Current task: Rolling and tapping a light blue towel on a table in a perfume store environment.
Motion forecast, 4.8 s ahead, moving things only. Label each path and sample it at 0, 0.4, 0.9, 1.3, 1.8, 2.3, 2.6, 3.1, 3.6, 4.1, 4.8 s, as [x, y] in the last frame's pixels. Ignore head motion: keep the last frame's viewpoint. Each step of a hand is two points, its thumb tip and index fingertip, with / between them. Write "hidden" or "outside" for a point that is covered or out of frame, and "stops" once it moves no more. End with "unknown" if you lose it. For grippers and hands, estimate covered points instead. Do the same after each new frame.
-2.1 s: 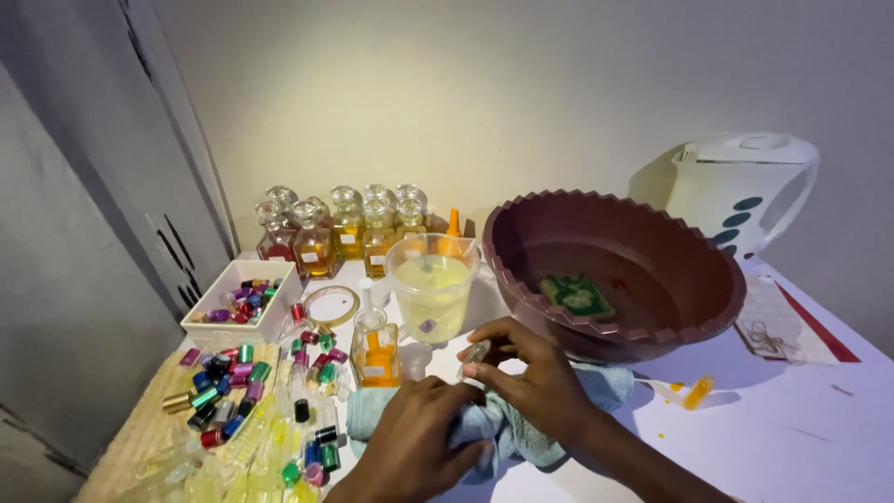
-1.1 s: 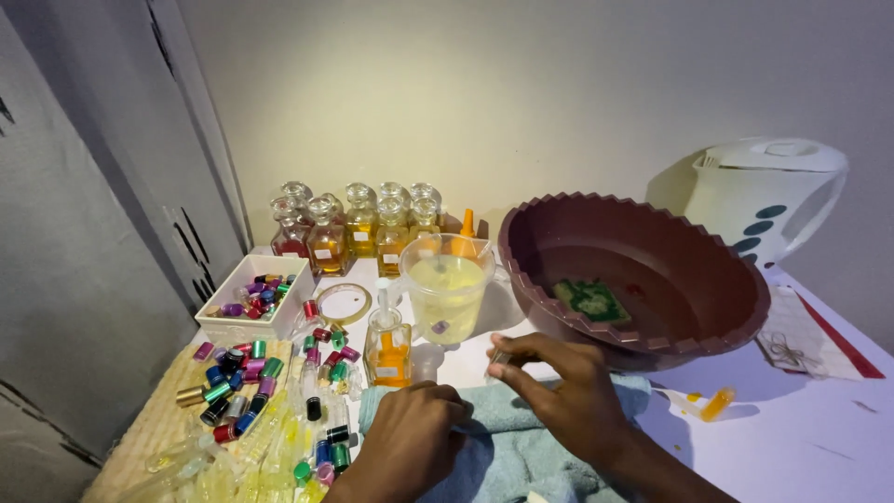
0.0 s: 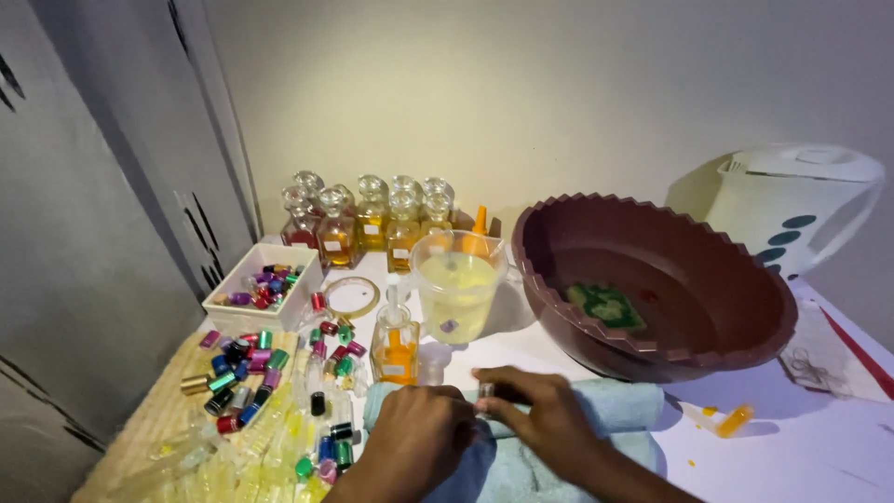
small clear glass vial: [485, 395] [495, 395] [503, 380] [500, 370] [478, 385] [486, 340] [480, 343] [492, 362] [469, 386] [464, 395] [474, 387]
left hand: [472, 430]/[466, 429] [495, 420]/[471, 420] [506, 414]/[468, 411] [465, 431]/[455, 421] [436, 421]/[446, 426] [426, 416]/[442, 422] [424, 407]/[439, 412] [429, 413]/[442, 414] stops
right hand: [476, 407]/[472, 374] [488, 391]/[494, 385] [491, 397]/[501, 357] [488, 386]/[499, 369] [467, 397]/[484, 393] [479, 350]/[479, 318] [475, 350]/[475, 312] [483, 372]/[487, 338] [466, 393]/[462, 360] [472, 403]/[456, 362] [466, 396]/[463, 368]

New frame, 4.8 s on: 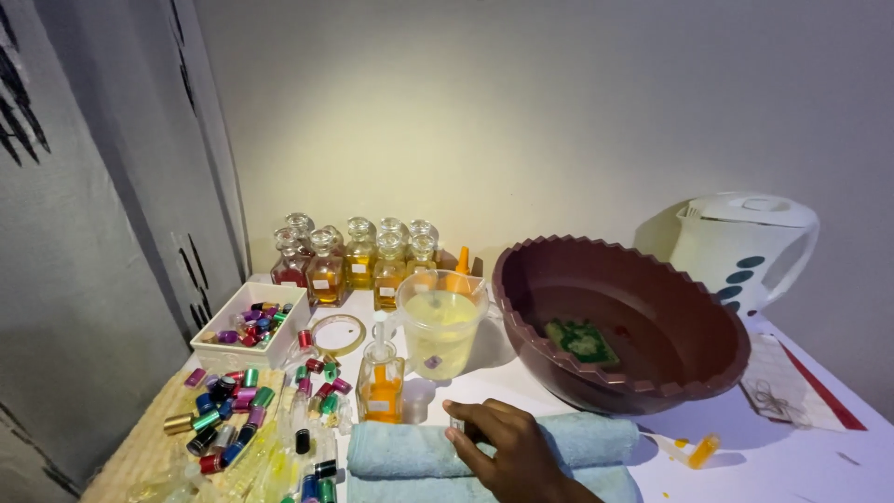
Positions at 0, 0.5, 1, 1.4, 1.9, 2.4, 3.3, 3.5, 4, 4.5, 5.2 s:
small clear glass vial: [457, 423] [468, 398] [480, 385] [461, 420] [482, 388] [460, 414] [454, 416] [461, 415] [468, 399] [457, 419] [478, 396]
right hand: [449, 433]/[446, 404] [460, 406]/[456, 382] [472, 398]/[482, 356] [458, 437]/[448, 405] [473, 400]/[483, 365] [454, 432]/[449, 391] [449, 433]/[441, 398] [455, 424]/[447, 389] [458, 411]/[465, 379] [450, 429]/[449, 408] [464, 406]/[478, 375]

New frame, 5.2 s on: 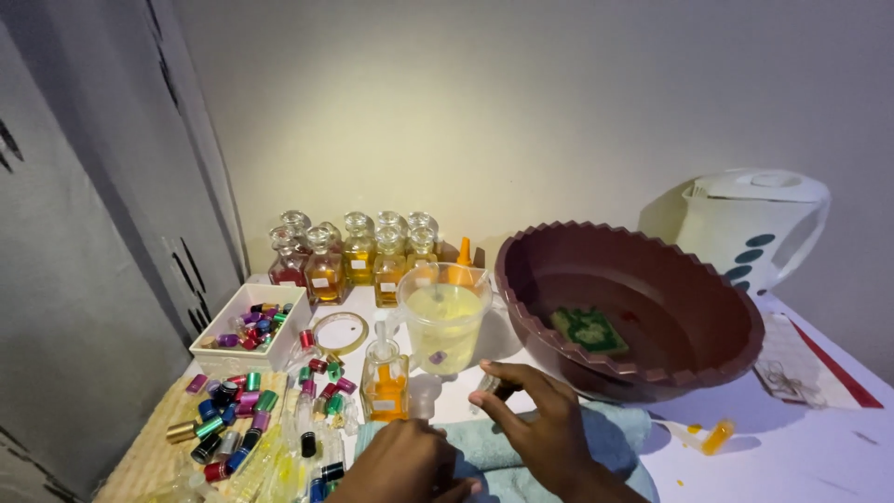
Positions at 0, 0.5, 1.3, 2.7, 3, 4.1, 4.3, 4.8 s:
small clear glass vial: [486, 387] [496, 388] [488, 399] [469, 394] [473, 403] [474, 409] [469, 418] [449, 427]
left hand: [475, 487]/[438, 490] [445, 449]/[439, 448] [453, 456]/[461, 444] [439, 452]/[443, 451] [443, 450]/[447, 455] [464, 447]/[456, 442] [484, 439]/[468, 393] [451, 429]/[441, 407]
right hand: [472, 398]/[486, 366] [479, 394]/[487, 380] [494, 393]/[501, 421] [460, 404]/[452, 366] [464, 411]/[453, 374] [464, 423]/[471, 393] [467, 419]/[463, 402] outside

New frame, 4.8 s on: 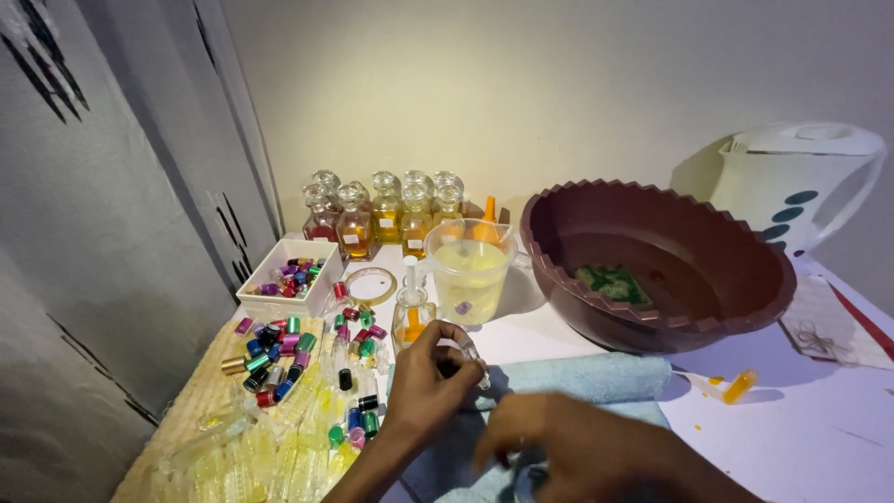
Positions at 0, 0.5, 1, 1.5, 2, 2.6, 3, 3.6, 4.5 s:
light blue towel: [538, 398] [526, 395] [529, 381] [528, 385] [526, 386] [522, 388] [521, 391] [522, 388] [530, 385]
left hand: [477, 367]/[468, 347] [475, 359]/[479, 347] [463, 338]/[480, 343] [453, 341]/[471, 347] [471, 346]/[482, 359] [458, 344]/[468, 355] [476, 359]/[479, 355] [474, 356]/[475, 341] [479, 355]/[479, 361]
right hand: outside/[478, 475] [487, 347]/[517, 332] [498, 362]/[471, 340] [497, 371]/[474, 349] [503, 374]/[487, 359] [511, 367]/[485, 359] [498, 369]/[514, 361] [510, 372]/[476, 342] [508, 366]/[518, 354]

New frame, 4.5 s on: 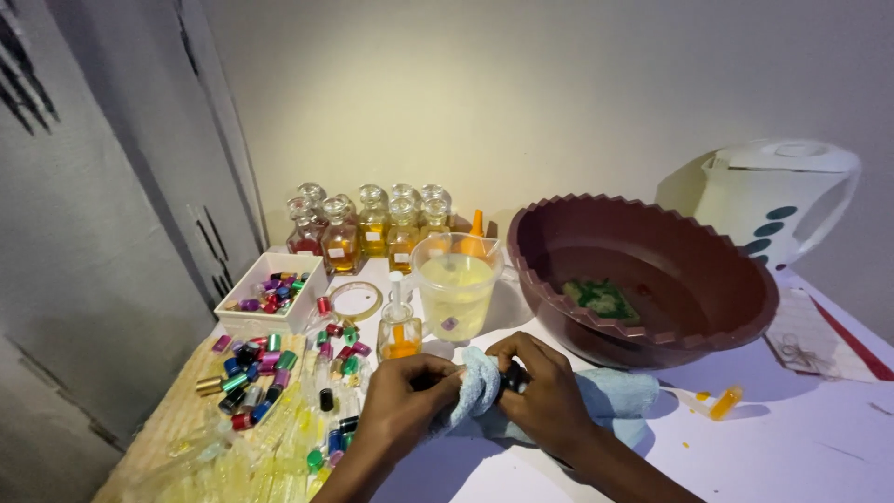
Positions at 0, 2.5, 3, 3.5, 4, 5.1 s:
left hand: [466, 374]/[465, 380] outside/[592, 486] [451, 382]/[465, 363] [453, 397]/[457, 361] [455, 395]/[448, 370] [466, 396]/[462, 378]
right hand: [495, 385]/[505, 372] [499, 398]/[480, 383] [501, 396]/[470, 383] [468, 392]/[472, 388] [483, 389]/[465, 371] [493, 393]/[479, 388]

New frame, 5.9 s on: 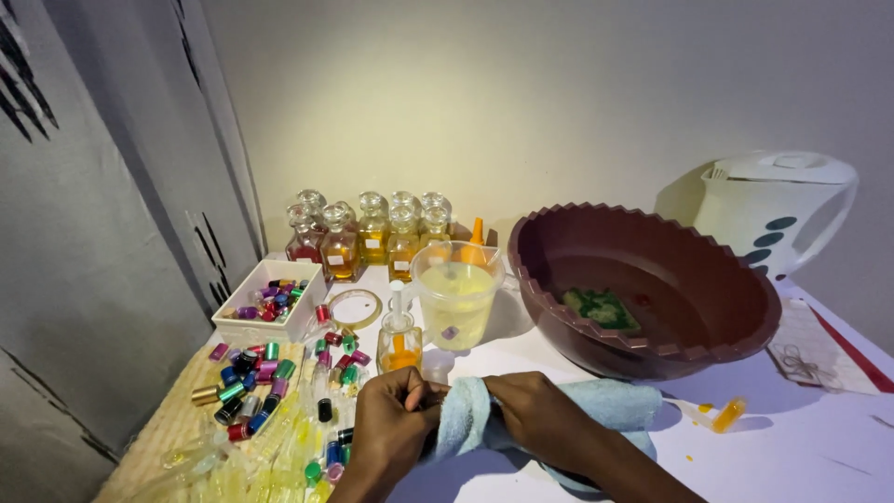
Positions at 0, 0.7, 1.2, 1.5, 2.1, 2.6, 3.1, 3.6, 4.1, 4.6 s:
left hand: [441, 413]/[411, 412] [425, 417]/[413, 418] [420, 426]/[414, 421] [440, 420]/[437, 406] [463, 419]/[453, 384] [456, 419]/[441, 377] [460, 417]/[435, 394] [450, 422]/[434, 398] [460, 413]/[427, 398] [444, 400]/[425, 399]
right hand: [494, 400]/[481, 406] [509, 413]/[514, 417] [503, 411]/[516, 417] [493, 430]/[458, 392] [490, 408]/[503, 416] [492, 412]/[471, 404] [481, 397]/[499, 404] [483, 414]/[452, 400] [504, 403]/[505, 404] [486, 412]/[466, 392]

